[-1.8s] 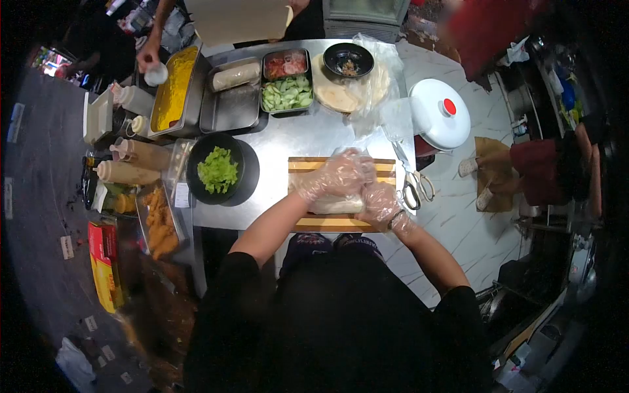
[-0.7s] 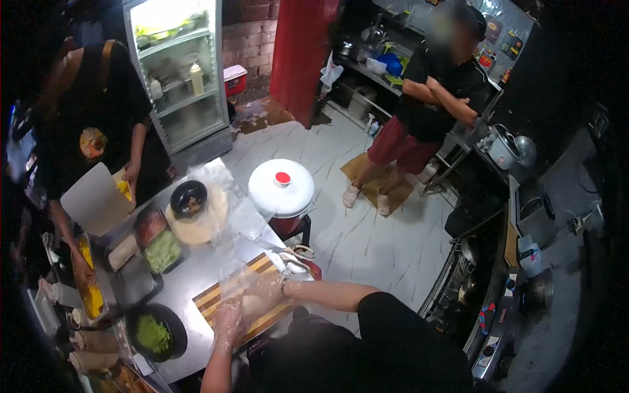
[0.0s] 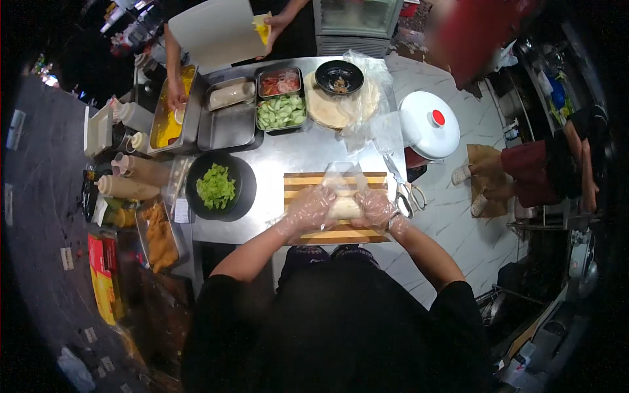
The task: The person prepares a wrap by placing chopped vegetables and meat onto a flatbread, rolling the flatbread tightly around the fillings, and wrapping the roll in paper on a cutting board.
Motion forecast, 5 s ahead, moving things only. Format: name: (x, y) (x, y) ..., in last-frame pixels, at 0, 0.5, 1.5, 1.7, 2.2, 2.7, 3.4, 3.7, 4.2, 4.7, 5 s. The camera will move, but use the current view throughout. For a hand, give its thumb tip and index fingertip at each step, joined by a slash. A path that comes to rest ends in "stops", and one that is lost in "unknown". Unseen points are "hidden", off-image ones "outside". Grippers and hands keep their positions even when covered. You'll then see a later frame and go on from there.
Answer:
left hand: (333, 218)/(330, 199) (355, 223)/(371, 182) (336, 208)/(337, 188) (332, 209)/(335, 193) (329, 204)/(331, 191) (329, 207)/(330, 196) (335, 214)/(336, 199) (336, 215)/(334, 203) (339, 216)/(338, 191) (334, 201)/(334, 190) (331, 205)/(326, 194)
right hand: (353, 219)/(357, 196) (357, 214)/(361, 189) (351, 215)/(354, 194) (351, 214)/(356, 195) (350, 214)/(357, 195) (351, 214)/(353, 192) (346, 217)/(350, 198) (349, 221)/(353, 201) (345, 204)/(348, 187) (350, 209)/(349, 186) (352, 211)/(356, 192)

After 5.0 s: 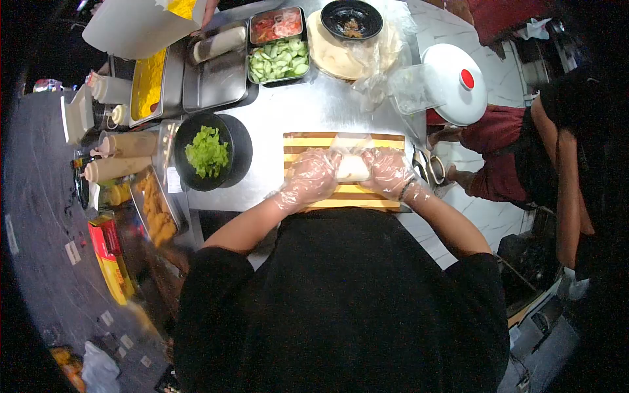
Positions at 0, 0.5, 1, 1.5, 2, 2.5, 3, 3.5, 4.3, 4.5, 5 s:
left hand: (337, 173)/(332, 159) (346, 176)/(340, 151) (334, 170)/(332, 151) (326, 178)/(327, 152) (340, 164)/(338, 140) (323, 164)/(324, 146) (307, 180)/(307, 148) (346, 186)/(344, 151) (374, 179)/(378, 145) stops
right hand: (361, 181)/(366, 158) (354, 165)/(359, 145) (354, 175)/(357, 155) (356, 182)/(361, 156) (347, 163)/(350, 137) (363, 166)/(361, 148) (379, 173)/(381, 143) (395, 176)/(395, 167) (388, 160)/(389, 160) stops

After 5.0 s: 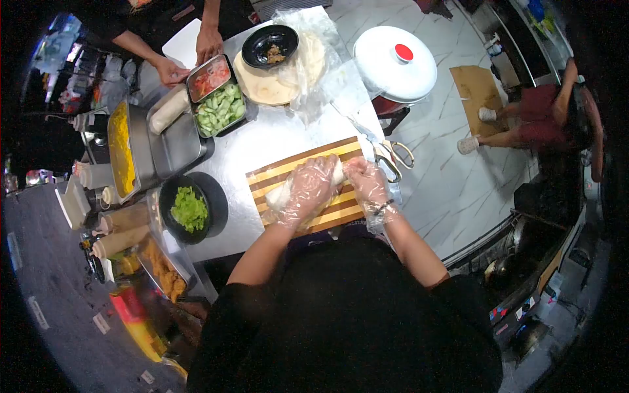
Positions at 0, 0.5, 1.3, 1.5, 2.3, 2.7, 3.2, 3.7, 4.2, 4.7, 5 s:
left hand: (338, 184)/(332, 155) (338, 181)/(332, 157) (340, 185)/(333, 157) (340, 183)/(333, 157) (344, 184)/(333, 158) (344, 189)/(334, 163) (306, 208)/(296, 173) (286, 199)/(285, 179) (267, 210)/(266, 205) (282, 200)/(274, 193) (277, 210)/(268, 190)
right hand: (343, 166)/(345, 163) (344, 174)/(342, 170) (348, 174)/(341, 170) (347, 184)/(339, 176) (354, 187)/(345, 172) (351, 181)/(344, 175) (329, 187)/(322, 164) (320, 195)/(314, 174) (311, 209)/(301, 174) (296, 209)/(286, 184) (294, 212)/(285, 186)

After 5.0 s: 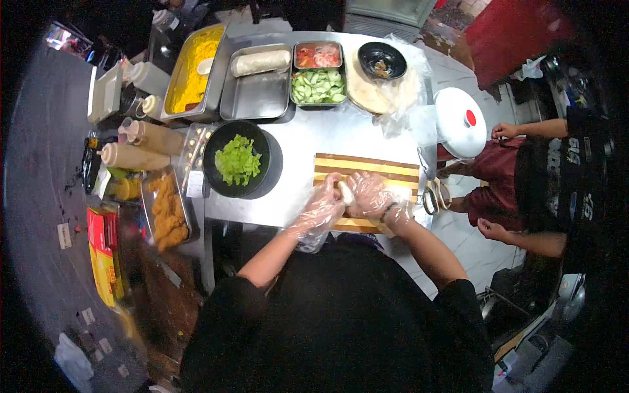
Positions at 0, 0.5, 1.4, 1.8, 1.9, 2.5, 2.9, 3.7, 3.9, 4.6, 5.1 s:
left hand: (345, 197)/(339, 176) (363, 198)/(365, 179) (396, 209)/(396, 178) (403, 209)/(400, 181) (405, 209)/(401, 182) (366, 194)/(367, 180) (346, 194)/(357, 175) (334, 197)/(334, 187) (339, 196)/(335, 186) (331, 190)/(327, 179) (327, 193)/(323, 185)
right hand: (350, 206)/(351, 180) (378, 203)/(377, 182) (408, 198)/(407, 194) (404, 195)/(403, 192) (405, 194)/(404, 194) (388, 197)/(383, 187) (396, 198)/(389, 181) (413, 196)/(408, 189) (411, 193)/(407, 185) (413, 196)/(409, 187) (419, 206)/(419, 199)

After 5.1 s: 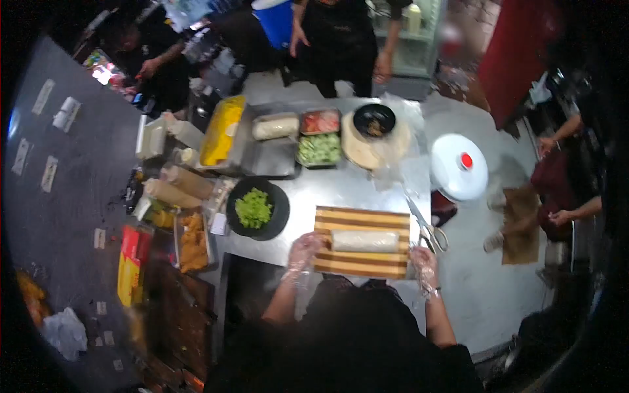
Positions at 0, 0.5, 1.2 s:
left hand: (320, 237)/(319, 231) (341, 230)/(331, 225) (329, 228)/(332, 224)
right hand: (412, 252)/(414, 245) (397, 238)/(400, 232) (394, 241)/(395, 239)

